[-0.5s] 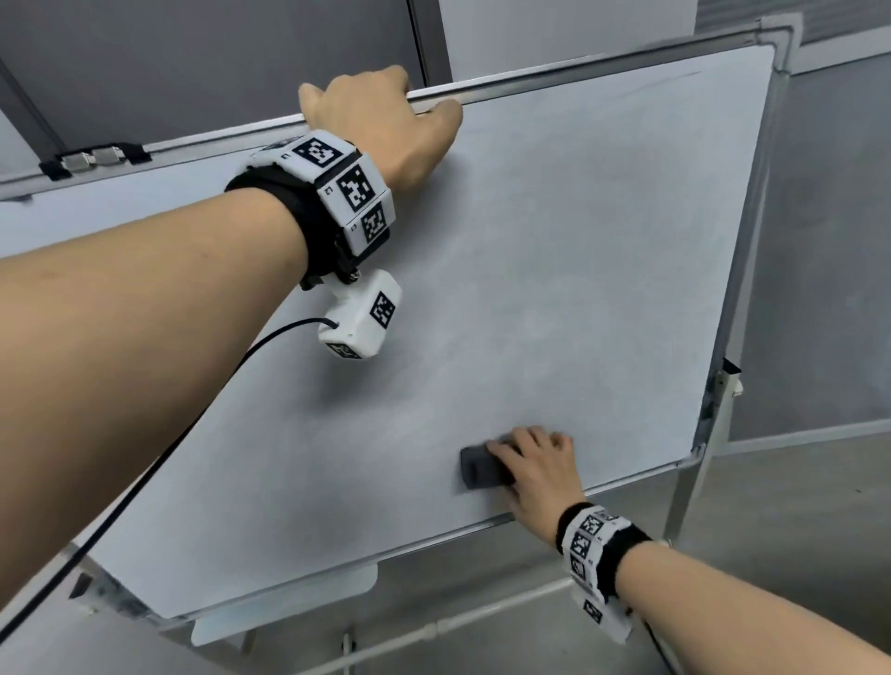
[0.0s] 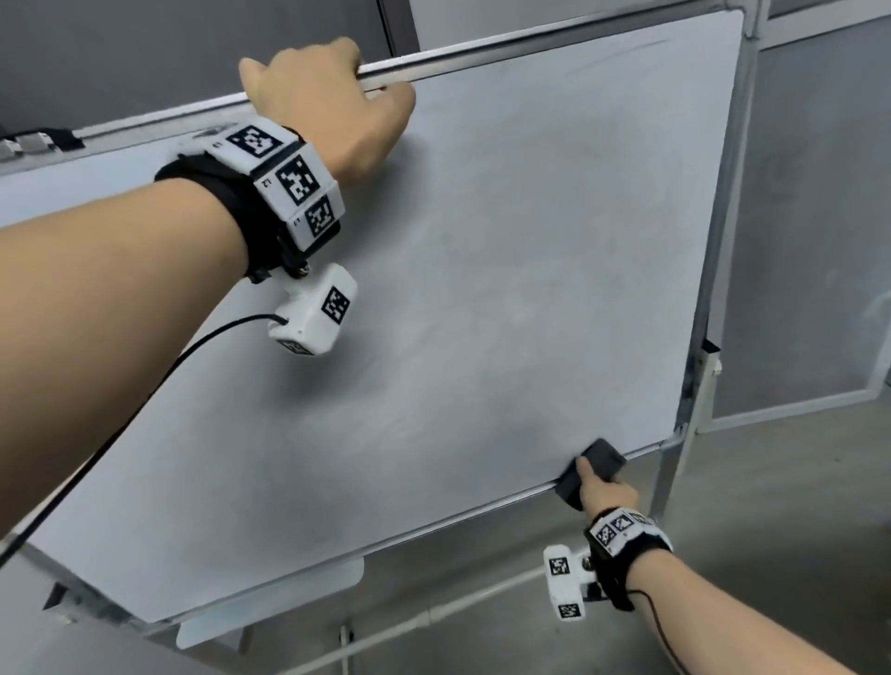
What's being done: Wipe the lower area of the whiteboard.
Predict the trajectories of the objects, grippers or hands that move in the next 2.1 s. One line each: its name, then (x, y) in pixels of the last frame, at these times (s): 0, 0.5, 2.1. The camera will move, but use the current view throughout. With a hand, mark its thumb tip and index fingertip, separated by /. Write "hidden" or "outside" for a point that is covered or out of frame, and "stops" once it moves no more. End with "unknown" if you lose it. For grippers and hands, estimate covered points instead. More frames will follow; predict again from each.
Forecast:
dark gray whiteboard eraser: (589, 472) (410, 382) hidden
left hand: (386, 82)/(351, 98) (376, 100)/(339, 95) unknown
right hand: (583, 451)/(594, 475) (419, 402)/(409, 349) unknown

